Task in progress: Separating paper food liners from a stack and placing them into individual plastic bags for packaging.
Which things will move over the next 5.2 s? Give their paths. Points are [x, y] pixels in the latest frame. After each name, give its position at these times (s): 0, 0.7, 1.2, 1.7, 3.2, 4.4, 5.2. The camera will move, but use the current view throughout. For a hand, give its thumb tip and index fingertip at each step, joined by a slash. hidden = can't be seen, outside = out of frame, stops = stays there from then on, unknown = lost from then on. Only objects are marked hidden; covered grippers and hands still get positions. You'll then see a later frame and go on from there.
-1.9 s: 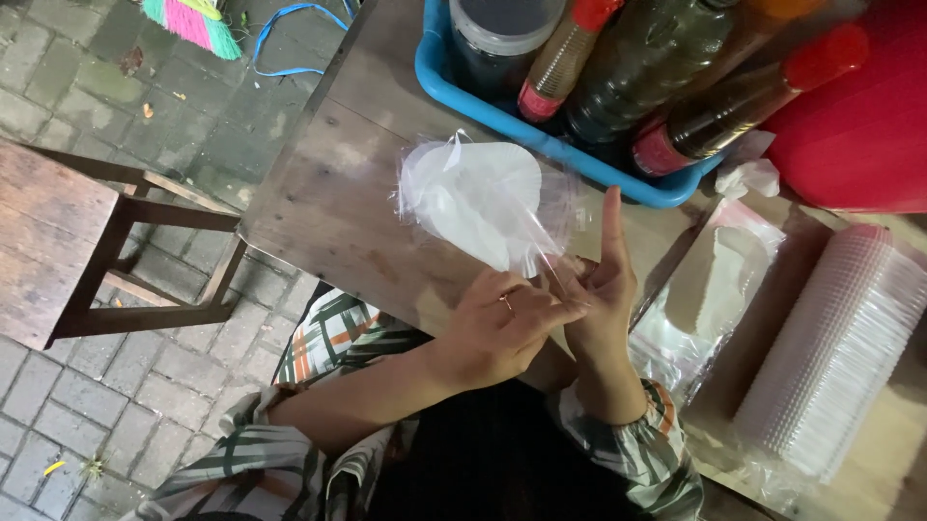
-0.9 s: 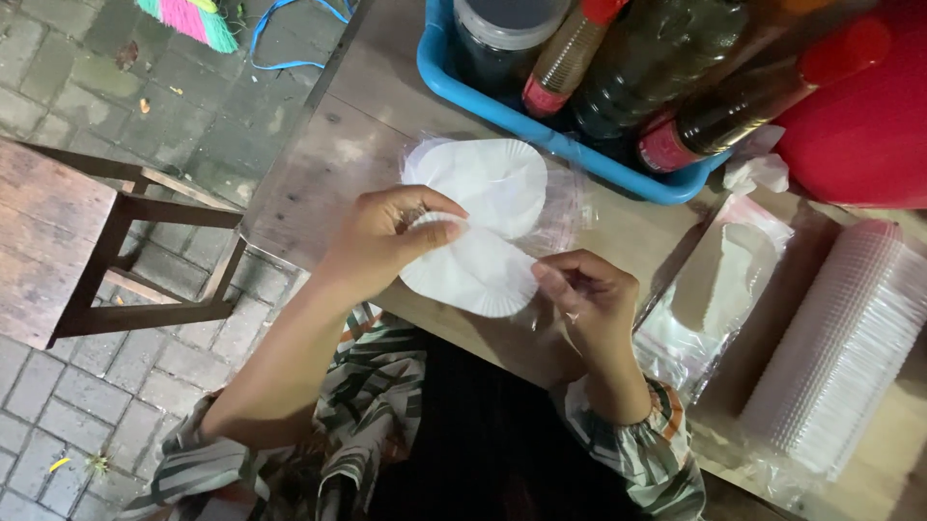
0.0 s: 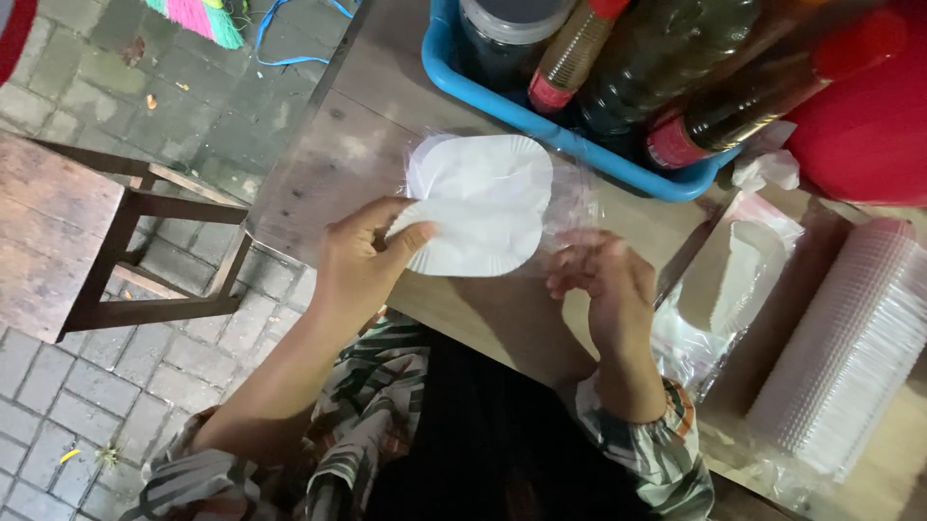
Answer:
white paper liner in clear bag: [466, 239] [489, 240] [491, 245] [477, 243] [484, 266] [480, 262] [344, 174]
left hand: [438, 229]/[430, 210] [454, 244]/[449, 221] [462, 253]/[455, 226] [431, 229]/[426, 217] [458, 257]/[456, 212] [466, 257]/[463, 210] [319, 181]/[295, 160]
right hand: [591, 238]/[559, 249] [561, 250]/[573, 237] [575, 246]/[570, 236] [572, 255]/[560, 244] [532, 268]/[536, 269] [527, 273]/[533, 271] [671, 233]/[680, 218]

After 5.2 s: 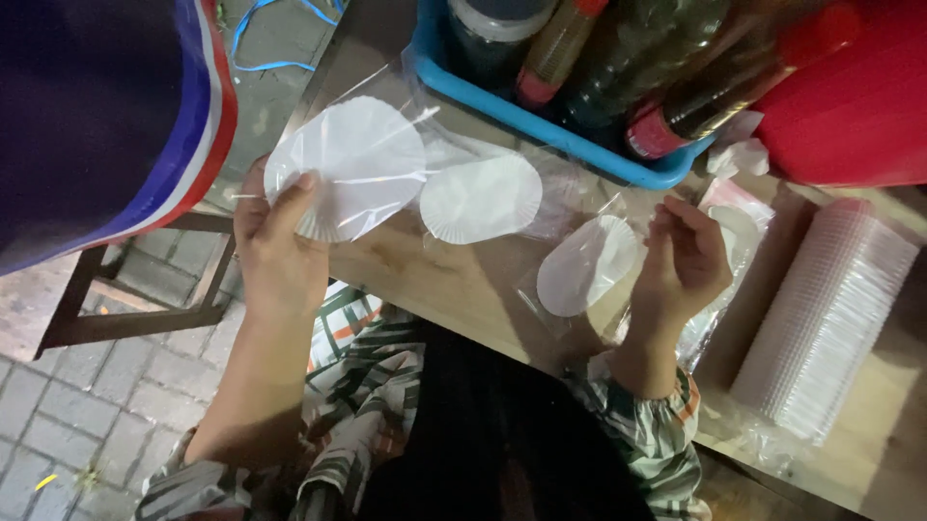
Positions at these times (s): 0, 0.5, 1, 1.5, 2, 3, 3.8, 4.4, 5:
white paper liner in clear bag: [348, 168] [435, 273] [431, 238] [433, 290] [444, 296] [391, 306] [519, 215] [474, 172] [470, 175]
white paper liner in clear bag: [585, 266] [585, 266] [585, 266] [586, 263] [668, 306] [484, 176] hidden hidden hidden
left hand: [325, 175]/[299, 156] [406, 256]/[391, 272] [403, 213]/[391, 215] [396, 253]/[410, 261] [410, 260]/[433, 255] [349, 270]/[367, 282] [468, 179]/[484, 161] [509, 215]/[525, 178] [522, 237]/[534, 181]
right hand: [660, 217]/[668, 202] [594, 214]/[631, 178] [610, 240]/[636, 205] [596, 254]/[585, 169] [707, 291]/[693, 282] [442, 215]/[433, 160] [632, 224]/[690, 132] [561, 162]/[575, 132] [700, 332]/[714, 314]

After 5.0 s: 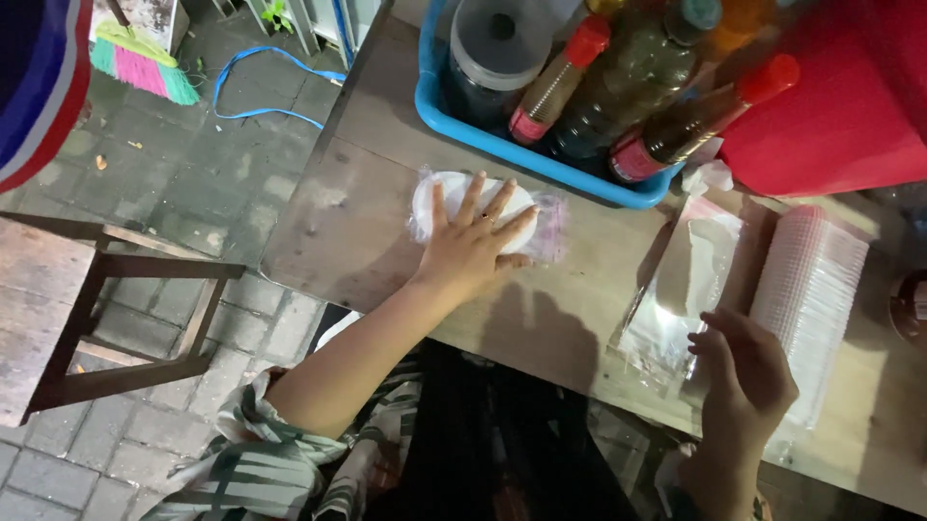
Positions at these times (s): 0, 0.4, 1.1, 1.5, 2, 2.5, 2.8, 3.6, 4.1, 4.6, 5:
white fluted paper liner: [695, 268] [695, 268] [695, 268] [695, 268] [705, 266] [711, 269] [719, 284] [500, 290] [427, 285] [439, 315] [476, 338]
clear plastic bag: hidden hidden hidden hidden hidden hidden hidden hidden [660, 326] [650, 342] [634, 334]
left hand: [531, 259]/[536, 208] [523, 268]/[524, 197] [518, 360]/[532, 289] [521, 360]/[533, 287] [666, 322]/[690, 287] [652, 303]/[662, 292] [709, 300]/[687, 255] [511, 269]/[516, 253] [428, 263]/[438, 246] [443, 279]/[461, 277] [475, 304]/[489, 298]
right hand: [704, 332]/[714, 315] [752, 387]/[764, 372] [700, 290]/[717, 269] [682, 279]/[690, 271] [681, 278]/[685, 271] [712, 281]/[713, 276] [724, 302]/[735, 263] [753, 395]/[752, 397] [685, 325]/[719, 314] [645, 331]/[635, 320] [522, 358]/[510, 346]

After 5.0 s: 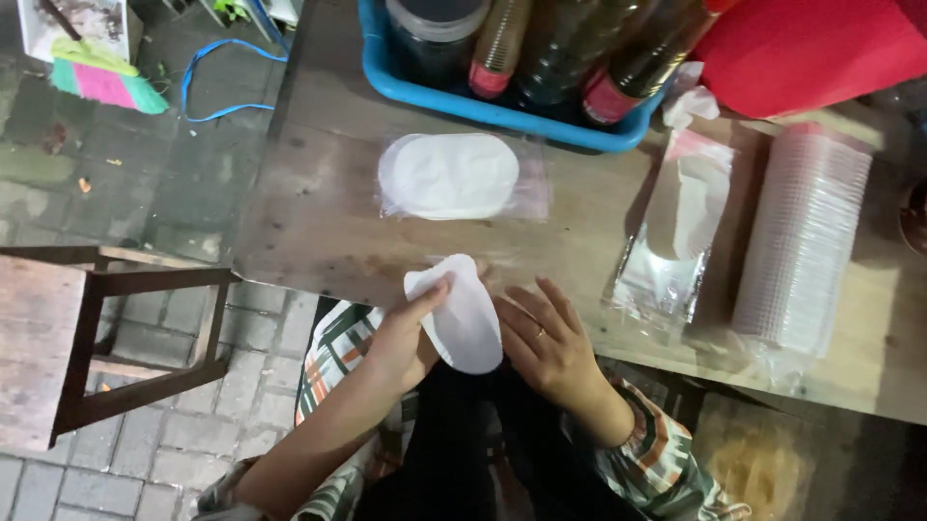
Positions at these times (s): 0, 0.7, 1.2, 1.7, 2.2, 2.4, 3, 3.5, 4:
white paper liner in clear bag: [452, 175] [452, 175] [452, 175] [452, 175] [452, 175] [452, 175] [471, 172] [399, 174] [387, 183]
stack of bagged paper liners: [458, 178] [458, 178] [458, 178] [458, 178] [458, 178] [458, 178] [476, 176] [407, 178] [393, 186]
white fluted paper liner: [459, 313] [431, 327] [391, 219] [368, 175] [383, 171] [389, 165] [405, 192] [324, 189] [520, 359]
clear plastic bag: [618, 289] [571, 275] [581, 254] [575, 251] [564, 249] [562, 245] [559, 246] [564, 244] [547, 304]
left hand: [453, 279]/[470, 271] [411, 274]/[439, 245] [373, 188]/[362, 156] [335, 137]/[334, 138] [377, 117]/[347, 141] [378, 119]/[360, 142] [402, 148]/[365, 174] [319, 138]/[274, 164] [516, 344]/[532, 322]
right hand: [504, 328]/[492, 317] [570, 246]/[588, 180] [589, 216]/[567, 174] [564, 245]/[533, 195] [563, 238]/[535, 193] [563, 239]/[538, 200] [565, 239]/[553, 218] [575, 236]/[539, 187] [554, 284]/[530, 222]

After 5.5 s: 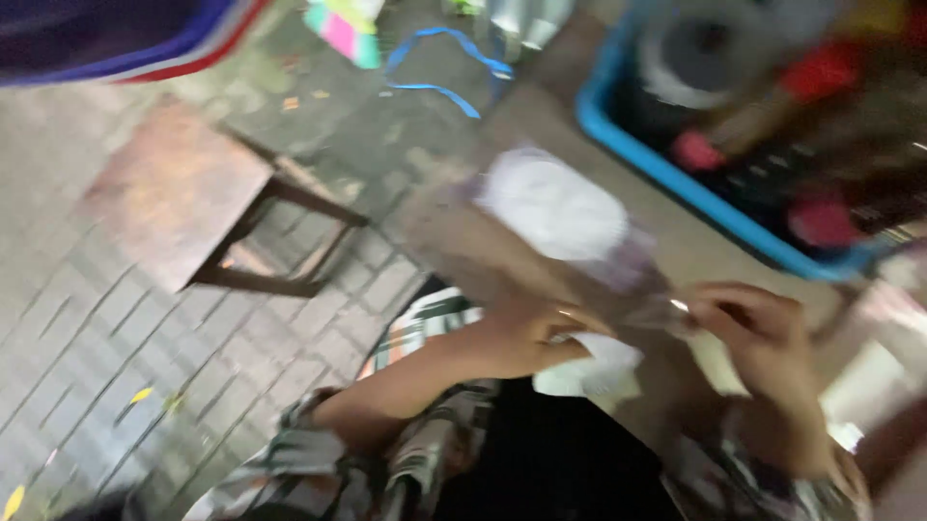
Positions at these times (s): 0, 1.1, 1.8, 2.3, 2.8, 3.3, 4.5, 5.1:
white fluted paper liner: [591, 368] [574, 353] [579, 357] [587, 362] [556, 329] [556, 321] [638, 340] [811, 292]
clear plastic bag: [649, 316] [652, 321] [648, 325] [632, 325] [636, 321] [627, 323] [669, 312] [616, 232]
left hand: [589, 352]/[610, 335] [576, 332]/[603, 322] [581, 336]/[609, 325] [593, 341]/[607, 333] [551, 312]/[578, 295] [564, 298]/[580, 290] [653, 302]/[595, 328] [598, 225]/[612, 223]
right hand: [696, 307]/[690, 301] [673, 345]/[680, 306] [678, 331]/[683, 323] [664, 341]/[660, 332] [683, 317]/[685, 304] [673, 335]/[675, 312] [699, 333]/[711, 297] [852, 281]/[855, 289]

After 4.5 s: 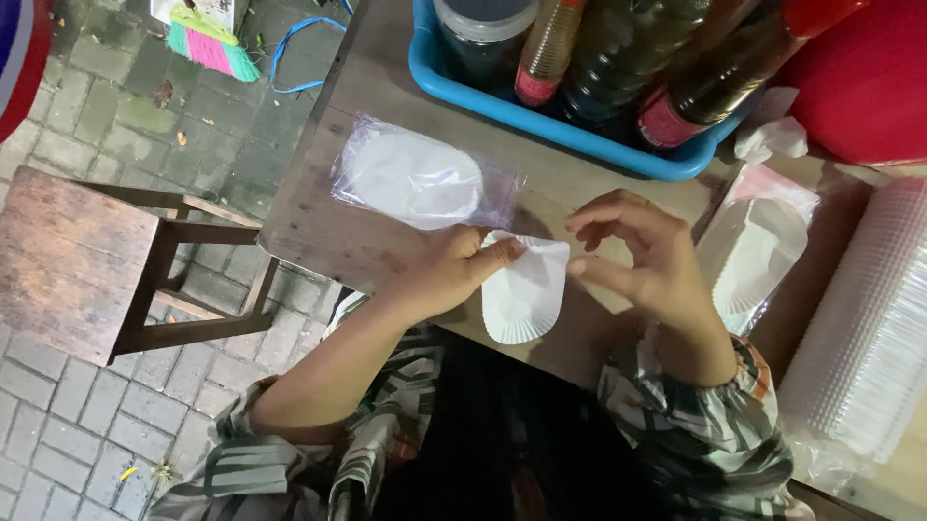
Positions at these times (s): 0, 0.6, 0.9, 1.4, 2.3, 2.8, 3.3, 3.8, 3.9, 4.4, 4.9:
white fluted paper liner: [523, 285] [661, 192] [641, 194] [594, 199] [620, 185] [603, 198] [661, 304] [625, 324] [619, 321] [592, 312] [597, 297]
clear plastic bag: [543, 249] [440, 188] [322, 147] [448, 224] [462, 220] [469, 212] [484, 213] [494, 199] [497, 200] [509, 213] [490, 243]
left hand: [525, 244]/[482, 285] [420, 187]/[431, 180] [279, 166]/[262, 130] [410, 254]/[428, 242] [454, 265]/[459, 267] [461, 248]/[462, 247] [473, 256]/[496, 247] [486, 256]/[514, 242] [492, 260]/[519, 245] [521, 276]/[543, 259] [529, 297]/[560, 283]
right hand: [565, 263]/[569, 224] [691, 171]/[695, 177] [678, 176]/[680, 173] [621, 209]/[650, 173] [636, 200]/[659, 170] [636, 207]/[646, 164] [689, 336]/[729, 273] [650, 358]/[698, 307] [643, 356]/[699, 306] [619, 342]/[695, 318] [614, 324]/[663, 281]

